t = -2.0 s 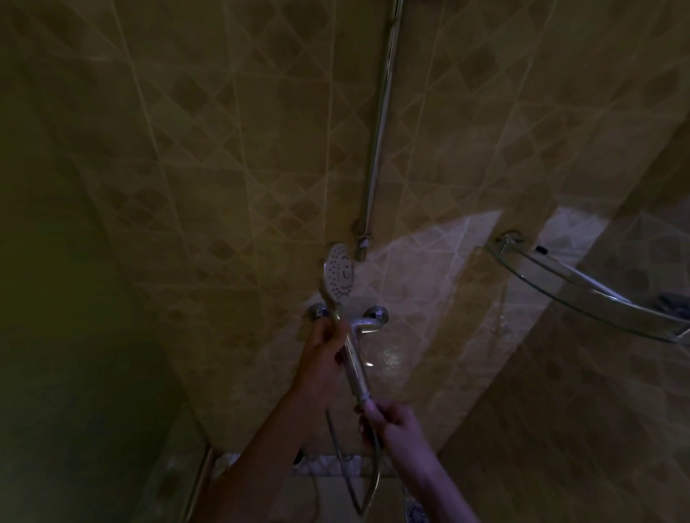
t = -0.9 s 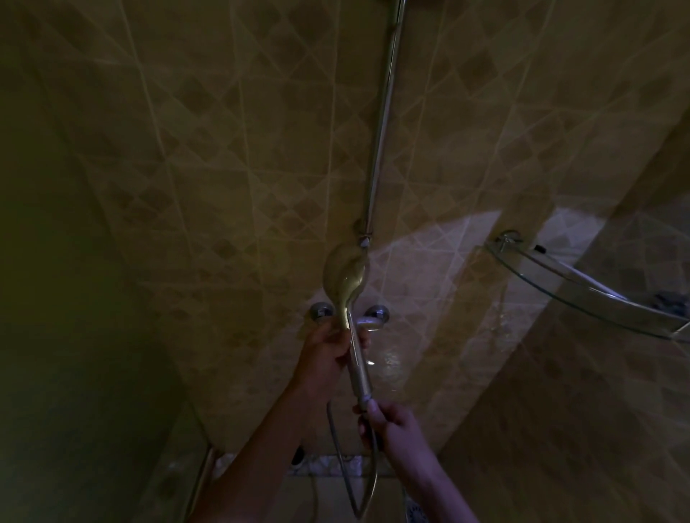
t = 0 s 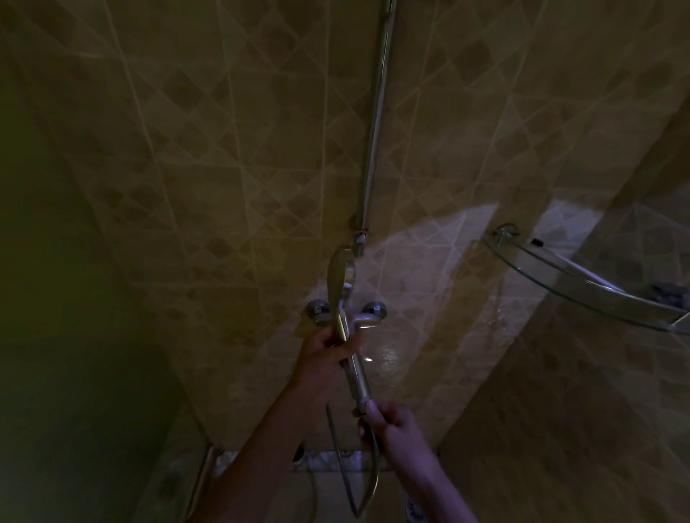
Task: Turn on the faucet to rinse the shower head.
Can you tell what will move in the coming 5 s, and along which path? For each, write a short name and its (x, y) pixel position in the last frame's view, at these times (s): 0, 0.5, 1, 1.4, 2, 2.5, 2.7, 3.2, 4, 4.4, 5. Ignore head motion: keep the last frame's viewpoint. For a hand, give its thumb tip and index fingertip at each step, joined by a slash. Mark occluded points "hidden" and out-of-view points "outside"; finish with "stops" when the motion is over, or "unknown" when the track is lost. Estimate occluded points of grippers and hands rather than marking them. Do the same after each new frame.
chrome handheld shower head: (342, 308) (330, 310) (339, 306) (331, 310) (347, 309) (356, 308) (351, 308) (331, 317) (355, 319) (352, 330) (364, 345)
flexible metal shower hose: (359, 513) (373, 506) (362, 505) (364, 509) (362, 513) (353, 517) (359, 519) outside outside outside outside
left hand: (363, 340)/(361, 325) (361, 341)/(357, 327) (352, 335)/(358, 321) (360, 328)/(362, 322) (353, 342)/(359, 336) (372, 346)/(364, 340) (363, 349)/(367, 346) (364, 346)/(357, 343) (362, 353)/(360, 350) (364, 370)/(369, 370) (389, 380)/(382, 370)
right hand: (365, 404)/(353, 423) (365, 396)/(356, 415) (366, 397)/(357, 412) (363, 396)/(356, 410) (363, 402)/(355, 422) (360, 402)/(349, 418) (361, 405)/(352, 423) (363, 406)/(356, 426) (363, 419)/(353, 446) (374, 428)/(364, 465) (392, 438)/(384, 476)

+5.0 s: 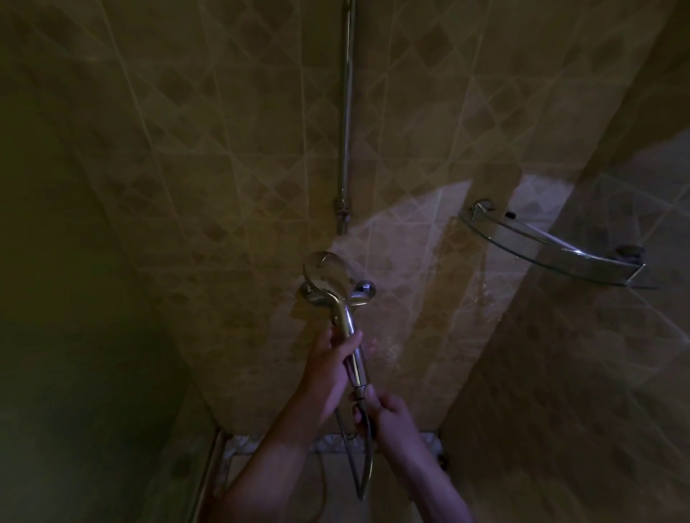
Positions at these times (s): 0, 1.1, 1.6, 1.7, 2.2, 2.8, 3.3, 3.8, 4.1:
chrome handheld shower head: (341, 305) (368, 285) (371, 284) (370, 286) (361, 293) (362, 295) (365, 302) (377, 316) (395, 317)
flexible metal shower hose: (362, 496) (418, 460) (427, 453) (428, 454) (423, 448) (418, 454) (420, 443) (433, 443) (373, 436)
left hand: (363, 335)/(358, 328) (383, 321)/(390, 310) (387, 314)/(387, 308) (384, 316)/(388, 308) (391, 307)/(387, 307) (399, 316)/(389, 312) (394, 325)/(386, 321) (400, 351)/(401, 350) (400, 357)/(402, 356)
right hand: (366, 385)/(357, 414) (402, 363)/(401, 387) (407, 361)/(411, 381) (406, 360)/(410, 382) (400, 366)/(396, 375) (393, 378)/(395, 386) (401, 384)/(404, 394) (411, 391)/(405, 403) (415, 329)/(407, 334)

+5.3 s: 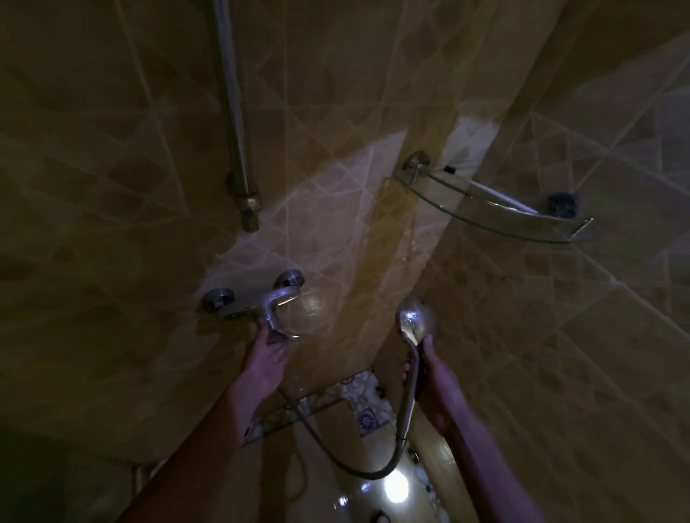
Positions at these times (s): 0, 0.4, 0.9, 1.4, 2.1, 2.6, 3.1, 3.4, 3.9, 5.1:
chrome handheld shower head: (415, 341) (429, 343) (440, 342) (439, 339) (440, 341) (439, 339) (443, 343) (438, 344) (447, 335) (434, 341)
flexible metal shower hose: (348, 470) (354, 480) (378, 451) (363, 470) (371, 461) (360, 465) (364, 469) (371, 465) (362, 468) (363, 470)
left hand: (267, 317)/(290, 333) (265, 320)/(292, 337) (267, 315)/(287, 338) (275, 311)/(288, 327) (276, 310)/(287, 324) (275, 308)/(280, 326) (278, 309)/(280, 326) (278, 312)/(281, 325) (277, 309)/(277, 325) (278, 313)/(273, 323)
right hand: (423, 336)/(403, 355) (436, 340)/(415, 365) (449, 345)/(430, 366) (448, 343)/(427, 361) (448, 340)/(428, 360) (449, 339)/(426, 358) (452, 341)/(430, 358) (450, 340)/(424, 364) (457, 333)/(431, 347) (444, 338)/(422, 363)

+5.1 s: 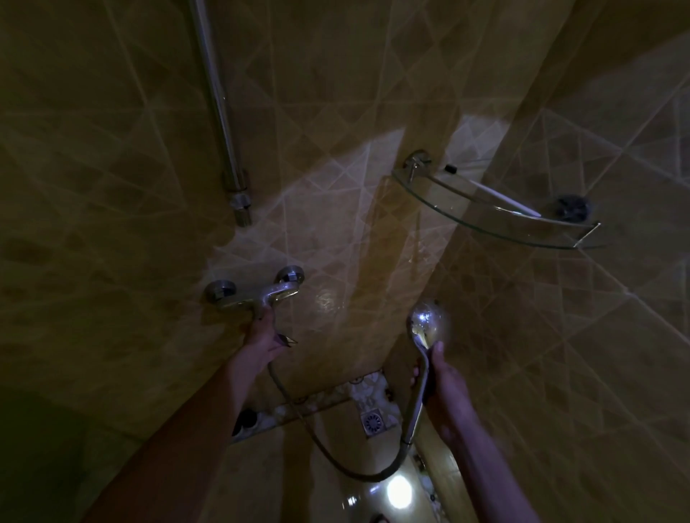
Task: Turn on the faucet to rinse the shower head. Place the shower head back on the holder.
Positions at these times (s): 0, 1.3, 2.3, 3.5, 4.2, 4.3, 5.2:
chrome handheld shower head: (424, 344) (442, 342) (435, 342) (415, 339) (417, 333) (420, 332) (409, 251)
flexible metal shower hose: (340, 468) (348, 452) (347, 452) (332, 456) (337, 452) (336, 452) (366, 444)
chrome faucet lever: (262, 308) (262, 309) (261, 309) (261, 308) (261, 310) (261, 310) (264, 326)
left hand: (273, 307)/(271, 317) (270, 305)/(275, 319) (271, 305)/(269, 318) (274, 309)/(282, 326) (276, 315)/(284, 320) (274, 309)/(285, 321) (209, 290)/(219, 288)
right hand: (434, 342)/(411, 366) (453, 342)/(428, 362) (446, 340)/(423, 362) (425, 339)/(403, 362) (426, 329)/(404, 348) (429, 329)/(404, 344) (401, 269)/(395, 268)

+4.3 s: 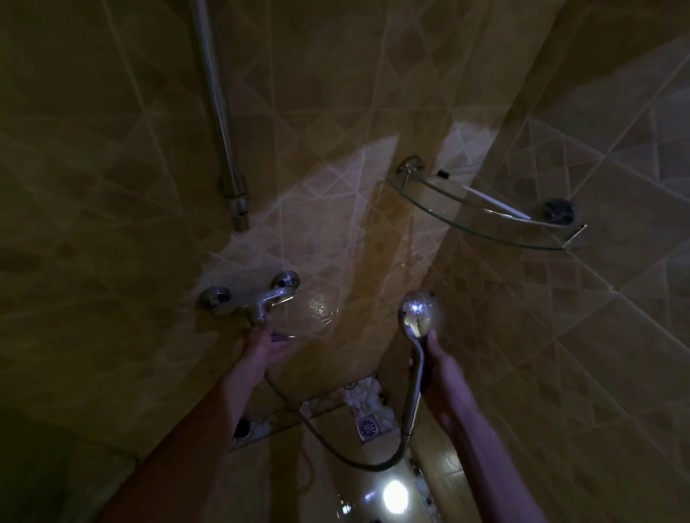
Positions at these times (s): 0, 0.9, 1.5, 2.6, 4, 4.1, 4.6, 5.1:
chrome handheld shower head: (417, 334) (408, 254) outside hidden hidden hidden hidden hidden
flexible metal shower hose: (337, 456) (370, 446) (382, 203) outside outside outside outside outside
chrome faucet lever: (258, 316) (263, 331) hidden hidden hidden hidden hidden hidden
left hand: (271, 315)/(282, 327) (207, 296)/(217, 294) outside outside outside outside outside outside
right hand: (426, 331)/(402, 346) (400, 272)/(394, 270) outside unknown

